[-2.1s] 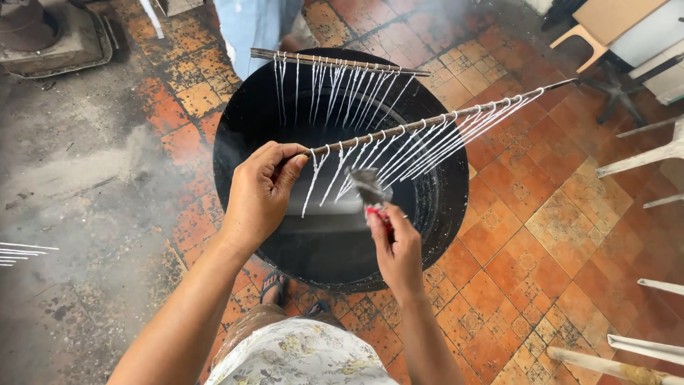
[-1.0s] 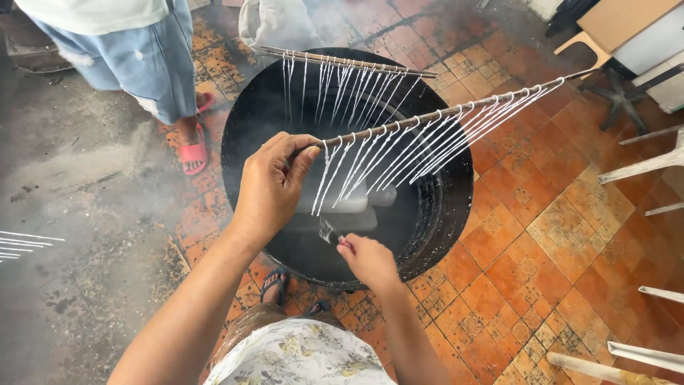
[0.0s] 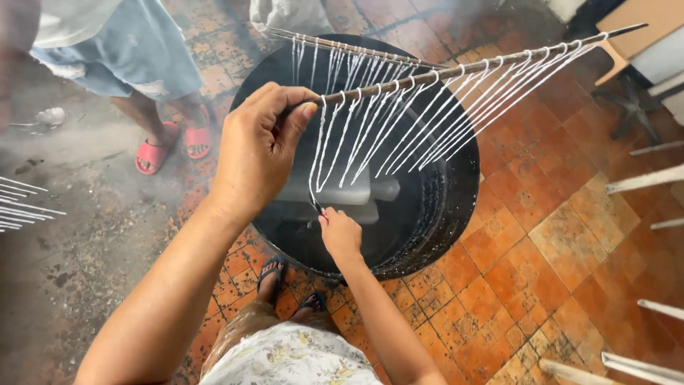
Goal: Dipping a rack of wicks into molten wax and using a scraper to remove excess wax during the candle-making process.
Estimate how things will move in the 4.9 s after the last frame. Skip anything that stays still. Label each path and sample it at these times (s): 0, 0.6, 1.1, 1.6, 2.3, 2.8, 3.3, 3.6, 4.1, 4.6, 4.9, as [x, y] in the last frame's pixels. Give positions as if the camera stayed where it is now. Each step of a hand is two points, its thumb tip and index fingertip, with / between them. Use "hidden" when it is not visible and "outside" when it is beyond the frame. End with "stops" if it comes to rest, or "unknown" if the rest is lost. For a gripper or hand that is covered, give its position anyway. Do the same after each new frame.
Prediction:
wooden rod with waxed wicks: [454, 75] outside outside outside outside outside outside outside outside outside outside
metal scraper with red and wood handle: [321, 211] [295, 209] [22, 350] [42, 376] outside outside outside outside outside outside outside
left hand: [311, 104]/[317, 103] outside unknown
right hand: [321, 218]/[327, 217] [295, 226]/[299, 228] [26, 368]/[44, 347] outside/[66, 379] outside outside outside outside outside outside outside

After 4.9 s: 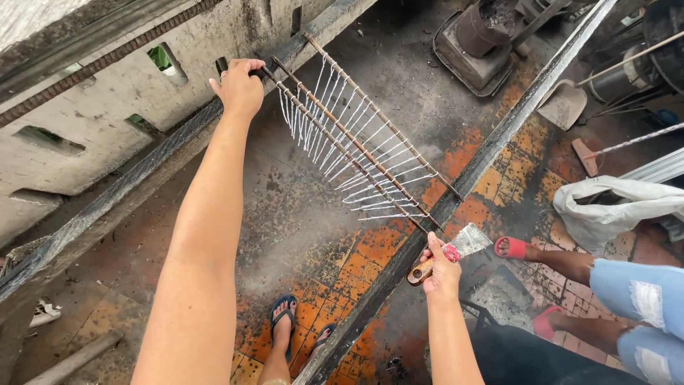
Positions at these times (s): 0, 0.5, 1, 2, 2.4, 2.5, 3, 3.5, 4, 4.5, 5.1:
metal scraper with red and wood handle: [450, 252] [451, 252] [451, 252] [456, 264] [330, 269] [289, 244] [320, 236] [333, 213] [300, 250] [386, 322] outside
left hand: [245, 85]/[264, 69] [252, 87]/[264, 63] [346, 179]/[361, 162] [279, 178]/[283, 173] [327, 286]/[329, 278] [295, 267]/[295, 260] [318, 248]/[314, 238] [334, 222]/[328, 216] [298, 258]/[292, 257] [381, 347]/[377, 328] outside
right hand: [431, 234]/[434, 240] [432, 234]/[436, 239] [430, 233]/[436, 241] [459, 250]/[448, 254] [343, 273]/[336, 260] [333, 281]/[326, 265] [422, 271]/[416, 263] [438, 221]/[435, 215] [443, 241]/[440, 232] outside outside

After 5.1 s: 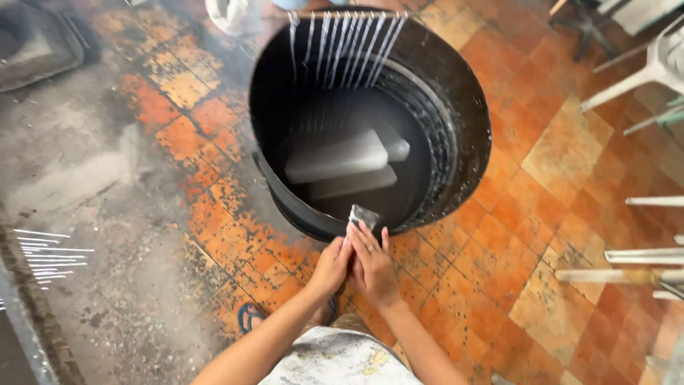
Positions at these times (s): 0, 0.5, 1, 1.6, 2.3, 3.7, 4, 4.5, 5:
metal scraper with red and wood handle: [355, 229] [351, 265] [327, 248] [306, 253] [375, 160] outside outside outside outside
left hand: [350, 243]/[353, 256] [342, 277]/[341, 266] [328, 271]/[333, 250] [318, 273]/[304, 244] [380, 177]/[375, 145] outside outside outside outside
right hand: [354, 256]/[345, 232] [341, 289]/[336, 260] [329, 269]/[333, 243] [348, 229]/[348, 226] [368, 224]/[370, 214] outside outside outside outside

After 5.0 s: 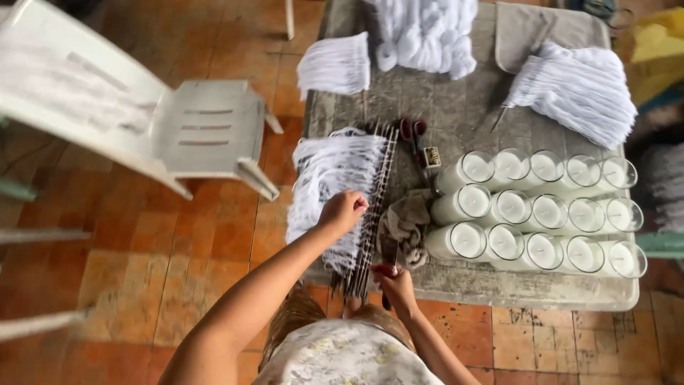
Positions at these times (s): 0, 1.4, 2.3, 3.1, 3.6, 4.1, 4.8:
metal scraper with red and wood handle: [388, 267] [360, 292] [352, 306] [354, 305] [354, 307] [358, 301] [329, 309]
pair of rods with loose white wicks: hidden hidden [380, 202] [380, 200] [382, 200] [382, 199] [366, 184]
left hand: [363, 208]/[363, 206] [392, 127]/[394, 122] [394, 128]/[394, 124] [396, 125]/[398, 125] [397, 121]/[399, 125] [396, 125]/[399, 127] [394, 95]/[395, 95]
right hand: [374, 272]/[374, 270] [355, 285]/[362, 286] [356, 291]/[362, 298] [358, 291]/[360, 297] [359, 293]/[360, 301] [364, 291]/[364, 296] [341, 297]/[340, 300]

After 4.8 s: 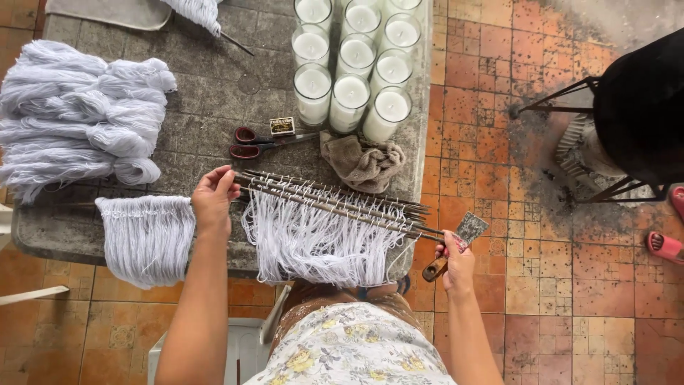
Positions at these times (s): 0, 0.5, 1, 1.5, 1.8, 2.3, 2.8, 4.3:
metal scraper with red and wood handle: [456, 245] [617, 336] outside outside outside outside outside outside
pair of rods with loose white wicks: [337, 207] [487, 294] outside outside outside outside outside outside
left hand: [232, 172]/[229, 170] [386, 265]/[384, 256] [621, 280]/[605, 268] outside/[682, 150] outside outside outside outside
right hand: [446, 233]/[445, 233] [616, 319]/[610, 315] outside outside outside outside outside outside

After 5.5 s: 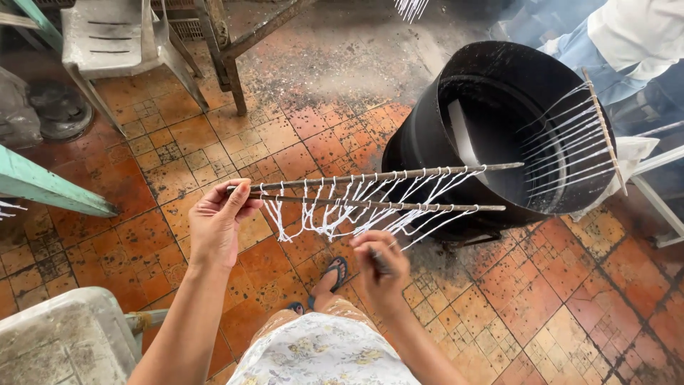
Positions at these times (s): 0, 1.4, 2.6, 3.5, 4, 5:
metal scraper with red and wood handle: [379, 262] [577, 161] [500, 183] [471, 187] [471, 181] [474, 167]
pair of rods with loose white wicks: [369, 190] outside [493, 101] [460, 107] stops
left hand: [245, 186]/[244, 182] outside [471, 31]/[470, 37] [453, 45]/[449, 50] [453, 39]/[449, 45] [448, 38]/[445, 42]
right hand: [356, 244]/[356, 253] [599, 151]/[571, 158] [527, 186]/[518, 184] [489, 188]/[483, 187] [489, 179]/[483, 182] [479, 162]/[476, 162]

